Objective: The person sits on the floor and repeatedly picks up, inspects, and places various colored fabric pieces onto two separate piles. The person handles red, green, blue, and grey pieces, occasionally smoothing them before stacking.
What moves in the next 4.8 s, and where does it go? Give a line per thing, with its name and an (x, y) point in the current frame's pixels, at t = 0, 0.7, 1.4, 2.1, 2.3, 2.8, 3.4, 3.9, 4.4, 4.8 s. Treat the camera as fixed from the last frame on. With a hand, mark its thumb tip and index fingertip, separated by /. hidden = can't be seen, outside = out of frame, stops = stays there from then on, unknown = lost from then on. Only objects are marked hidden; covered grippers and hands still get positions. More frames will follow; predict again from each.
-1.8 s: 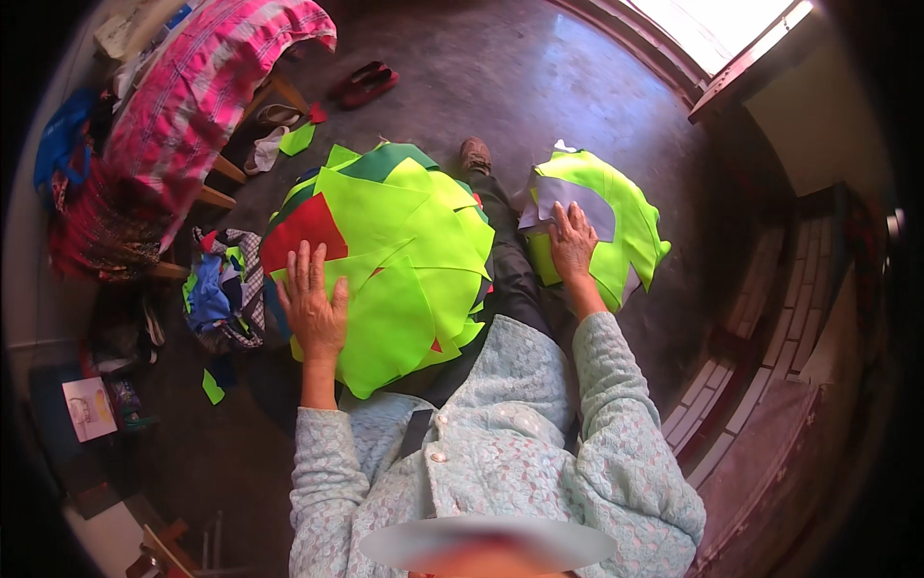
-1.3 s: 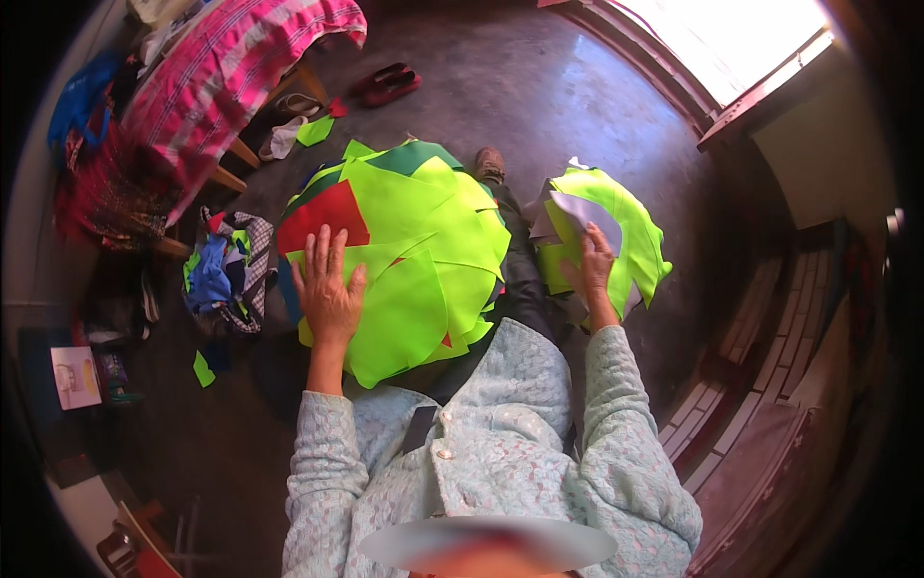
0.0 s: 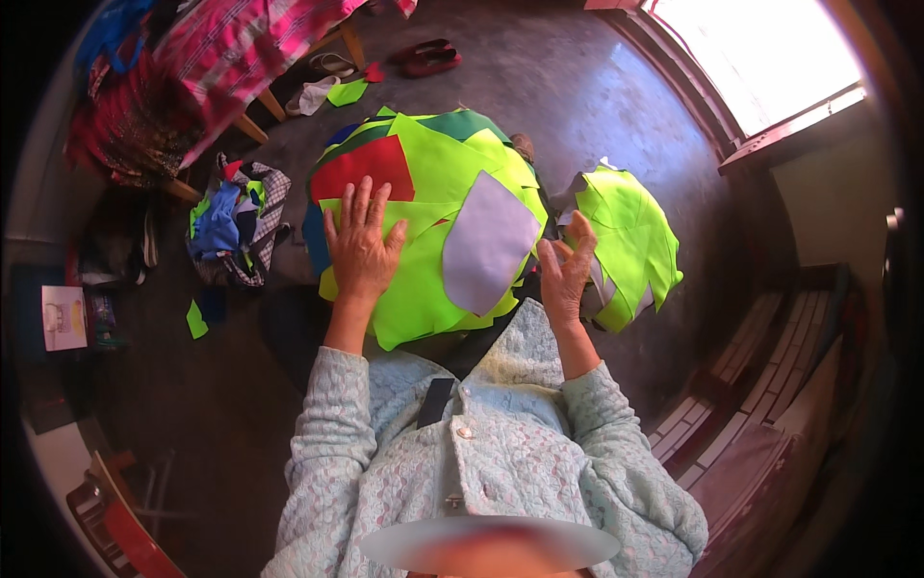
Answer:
neon green angular fabric piece: hidden (624, 252) (615, 259) (639, 253) (620, 209) (470, 154) stops
right hand: (543, 243)/(572, 213) (439, 268)/(452, 210) (595, 267)/(608, 253) (648, 244)/(645, 245) (653, 204)/(643, 201) (517, 117)/(513, 120) (496, 114)/(498, 113) (526, 174)/(528, 150) (471, 166)/(481, 117) (444, 184)/(451, 138)

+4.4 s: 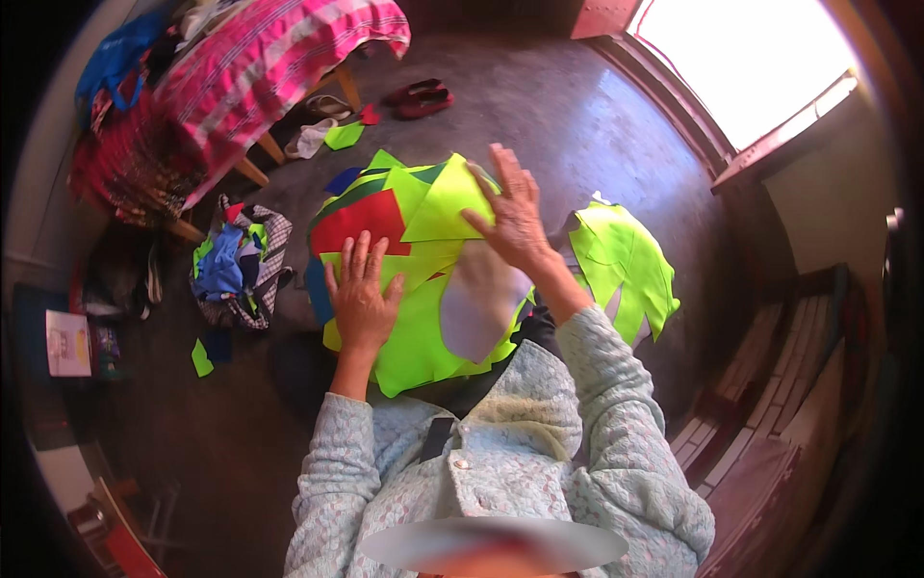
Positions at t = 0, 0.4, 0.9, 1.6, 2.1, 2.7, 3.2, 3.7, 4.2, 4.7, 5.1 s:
long neon green fabric strip: hidden (640, 293) (640, 293) (631, 296) (633, 291) (583, 278) (581, 276) (588, 297) (555, 312) (570, 325) (530, 318)
left hand: (399, 277)/(383, 240) (388, 277)/(374, 240) (385, 276)/(372, 239) (383, 275)/(371, 240) (385, 273)/(372, 239) (382, 273)/(368, 238) (375, 273)/(352, 239) (531, 376)/(521, 337) (526, 380)/(521, 365) (513, 414)/(525, 381) (446, 395)/(456, 363)
right hand: (462, 215)/(469, 166) (437, 234)/(441, 188) (575, 260)/(585, 241) (612, 320)/(640, 318) (631, 313)/(626, 311) (552, 302)/(549, 295) (559, 300)/(559, 292) (565, 335)/(554, 321) (544, 352)/(535, 333) (616, 294)/(602, 276) (628, 296)/(616, 283)

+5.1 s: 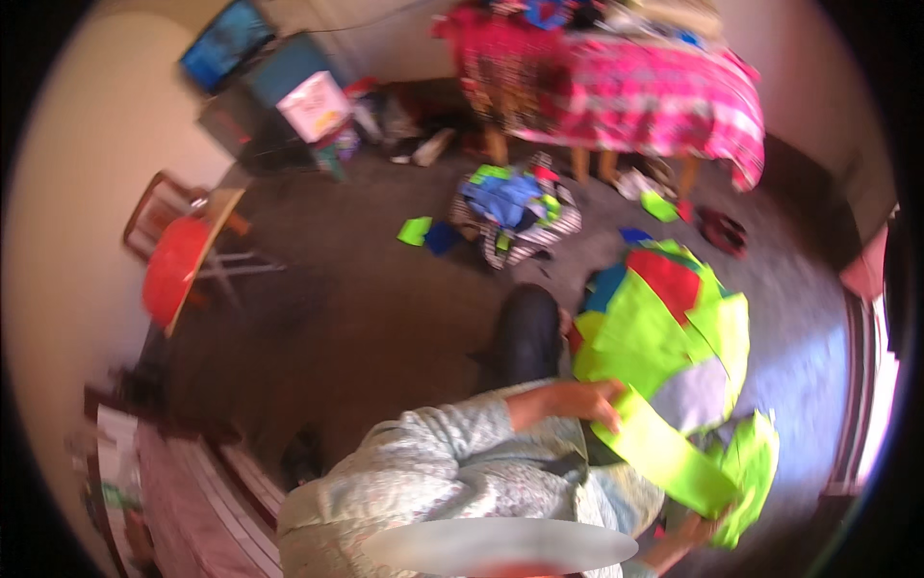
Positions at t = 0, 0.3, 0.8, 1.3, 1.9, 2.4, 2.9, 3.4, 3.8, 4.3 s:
long neon green fabric strip: (664, 454) (652, 445) (687, 321) (690, 292) (688, 302) stops
left hand: (614, 436)/(635, 424) (604, 400)/(624, 390) (614, 245)/(623, 230) (588, 250)/(577, 238) (664, 293)/(665, 261) (657, 290)/(660, 260) (678, 296)/(680, 265) (678, 293)/(682, 265) (674, 293)/(678, 263) (667, 307)/(675, 277)
right hand: (728, 502)/(730, 487) (734, 489)/(738, 474) (775, 371)/(776, 362) (761, 357)/(764, 352) (689, 310)/(711, 289) (684, 307)/(708, 285) (683, 304)/(705, 284) (702, 298)/(728, 275) (683, 313)/(706, 293) (682, 314)/(705, 295)

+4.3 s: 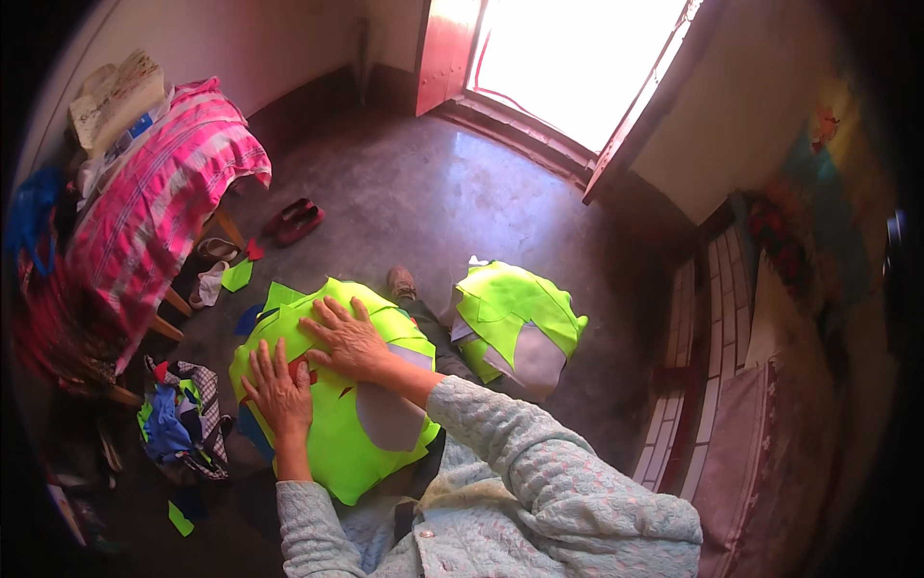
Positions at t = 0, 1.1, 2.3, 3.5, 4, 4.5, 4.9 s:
left hand: (300, 365)/(277, 341) (296, 364)/(276, 346) (291, 383)/(264, 360) stops
right hand: (311, 357)/(306, 319) (316, 369)/(306, 333) (494, 337)/(501, 318) (502, 332)/(491, 319) (513, 379)/(510, 355) (472, 356)/(477, 318) (475, 340)/(474, 313)

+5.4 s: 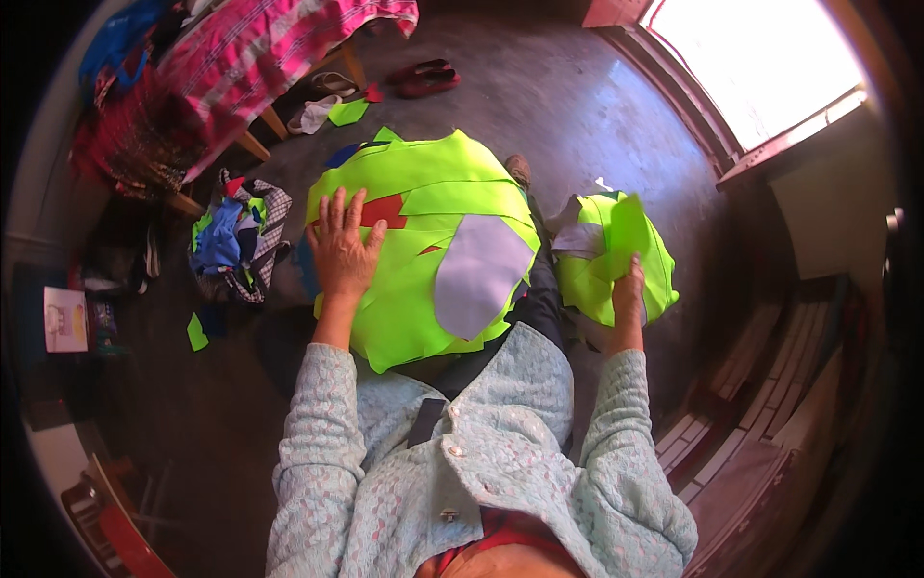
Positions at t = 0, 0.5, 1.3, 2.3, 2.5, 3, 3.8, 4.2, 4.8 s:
wide curved neon green fabric piece: (627, 236) (634, 174) (364, 229) (352, 232) (351, 228) stops
left hand: (383, 224)/(360, 192) (360, 216)/(347, 188) (316, 245)/(291, 218) (388, 266)/(362, 242) (369, 267)/(357, 252) (387, 264)/(377, 254) (391, 234)/(376, 195) (390, 235)/(376, 196) (399, 235)/(382, 196)
right hand: (637, 255)/(621, 255) (629, 216)/(627, 201) (419, 246)/(414, 210) (423, 250)/(419, 240) (420, 251)/(412, 231) (421, 247)/(414, 232) (572, 321)/(593, 277) (573, 314)/(589, 280) (628, 277)/(614, 271)

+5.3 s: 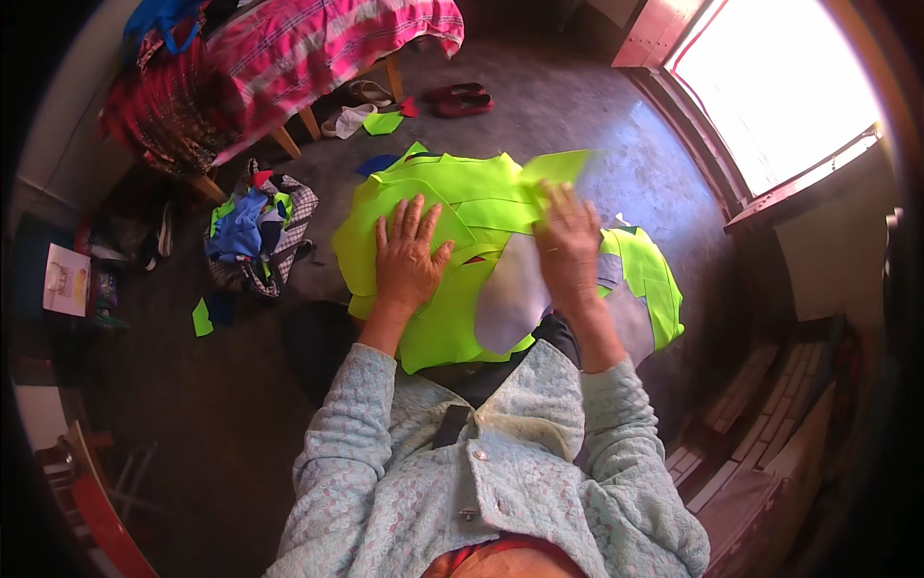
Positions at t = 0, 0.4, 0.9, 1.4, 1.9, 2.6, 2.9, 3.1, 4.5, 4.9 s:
pointed neon green fabric panel: (553, 176) (495, 221) (490, 227) stops
small neon green fabric triangle: hidden hidden hidden hidden (677, 308) (677, 308) (677, 308) (673, 302) (609, 188) (536, 223)
left hand: (448, 245)/(435, 204) (445, 240)/(431, 204) (440, 247)/(434, 213) (432, 246)/(430, 213) (426, 245)/(424, 211) (425, 245)/(421, 213) (426, 245)/(423, 213) (428, 245)/(424, 214) (444, 246)/(436, 213) (446, 247)/(438, 213)
right hand: (531, 232)/(533, 193) (451, 282)/(457, 234) (453, 282)/(460, 234) (594, 304)/(613, 285) (617, 328)/(646, 312) (653, 321)/(654, 320) (648, 321)/(655, 319) (650, 322)/(655, 318) (595, 237)/(601, 214) (493, 274)/(502, 234)

